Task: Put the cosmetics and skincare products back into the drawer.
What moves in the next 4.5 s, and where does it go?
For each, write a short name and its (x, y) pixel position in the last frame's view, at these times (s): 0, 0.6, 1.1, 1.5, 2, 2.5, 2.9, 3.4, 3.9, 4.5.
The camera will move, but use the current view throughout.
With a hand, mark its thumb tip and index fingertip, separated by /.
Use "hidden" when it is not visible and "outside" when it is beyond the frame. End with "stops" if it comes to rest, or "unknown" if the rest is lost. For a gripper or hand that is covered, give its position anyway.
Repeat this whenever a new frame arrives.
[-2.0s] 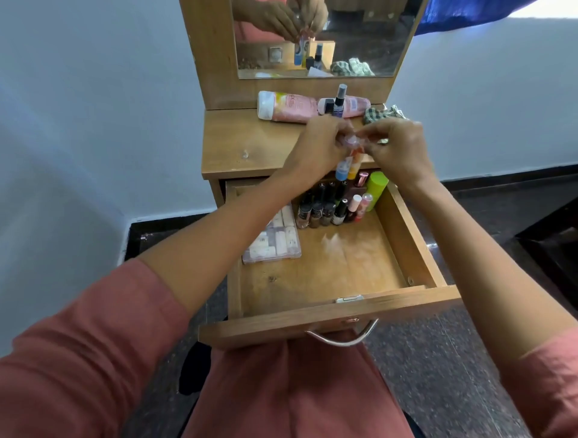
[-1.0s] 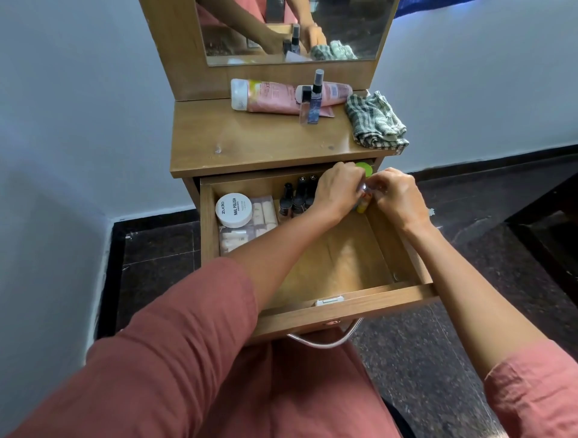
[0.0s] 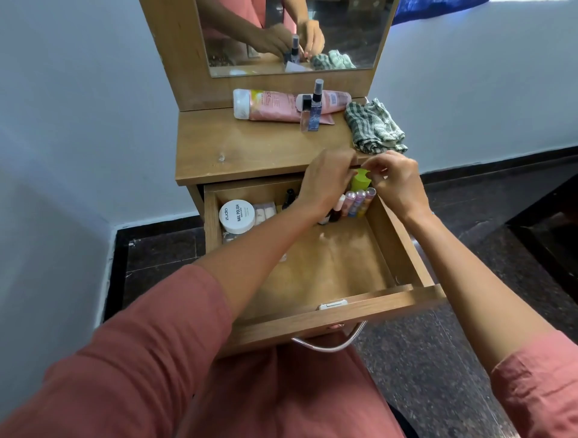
blue spray bottle: (315, 107) (315, 107) (318, 114) (344, 134) (371, 202) (370, 215) (371, 213) (369, 213) (369, 208) (369, 208)
small clear bottle with black cap: (305, 114) (305, 114) (309, 111) (331, 140) (360, 204) (362, 216) (361, 215) stops
left hand: (354, 165)/(352, 161) (301, 110)/(305, 83) (301, 109)/(310, 103) (330, 132)/(333, 117) (360, 196)/(363, 190) (361, 211)/(363, 201) (359, 205)/(360, 199) (358, 204)/(360, 197) (357, 178)/(359, 173) (249, 107)/(245, 83)
right hand: (377, 171)/(365, 166) (328, 101)/(326, 70) (329, 99)/(317, 91) (357, 113)/(350, 99) (383, 185)/(374, 177) (376, 202)/(371, 197) (378, 200)/(372, 195) (379, 202)/(373, 190) (376, 180)/(366, 173) (335, 112)/(324, 88)

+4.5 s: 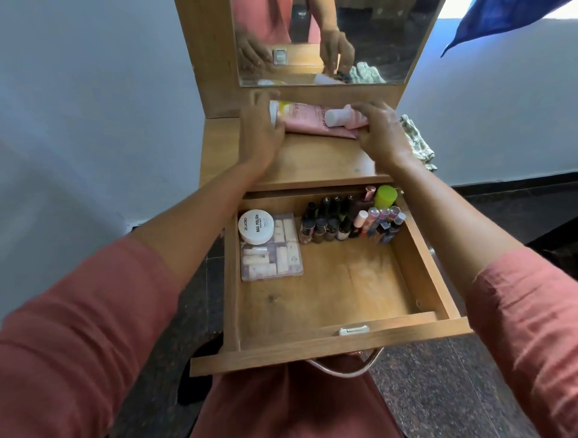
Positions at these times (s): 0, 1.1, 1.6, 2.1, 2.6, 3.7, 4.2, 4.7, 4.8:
pink Vaseline lotion tube: (309, 119) (298, 120) (298, 173) (339, 268) (352, 291) (356, 296) stops
small pink bottle with white cap: (349, 117) (334, 117) (342, 165) (369, 236) (369, 256) (365, 257) (365, 261) (360, 270) (361, 272)
left hand: (277, 118)/(274, 94) (268, 129)/(257, 99) (263, 183)/(251, 146) (296, 277)/(291, 242) (311, 303)/(305, 275) (319, 308)/(310, 282) (342, 257)/(342, 244) (338, 266)/(341, 255) (337, 268)/(341, 258)
right hand: (364, 127)/(354, 103) (341, 131)/(331, 105) (345, 183)/(330, 145) (369, 250)/(359, 214) (374, 268)/(363, 238) (368, 269)/(360, 241) (379, 270)/(360, 242) (382, 269)/(357, 249) (388, 272)/(356, 250)

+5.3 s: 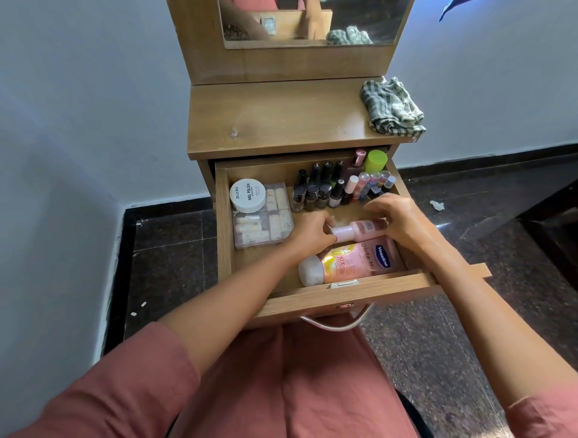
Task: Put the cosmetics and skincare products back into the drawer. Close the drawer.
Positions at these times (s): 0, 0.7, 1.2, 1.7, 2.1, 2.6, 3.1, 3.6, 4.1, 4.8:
pink Vaseline lotion tube: (350, 261) (350, 261) (350, 263) (355, 273) (355, 273) (355, 273) (355, 273) (355, 273) hidden hidden
wooden drawer with metal handle: (323, 244) (323, 244) (323, 244) (323, 244) (323, 244) (323, 240) (321, 228) (314, 183) (307, 158) (303, 159)
left hand: (333, 235)/(333, 223) (335, 238)/(330, 222) (324, 265)/(317, 244) (339, 238)/(341, 228) (346, 320)/(358, 313) (333, 338)/(328, 343) (324, 320)/(321, 327) (311, 254)/(311, 256) (304, 208)/(301, 209) (290, 184)/(295, 181)
right hand: (382, 224)/(366, 206) (380, 222)/(370, 215) (373, 240)/(362, 237) (359, 233)/(349, 227) (370, 300)/(362, 298) (349, 335)/(343, 331) (342, 321)/(341, 316) (338, 257)/(330, 253) (325, 212)/(319, 212) (317, 188)/(308, 188)

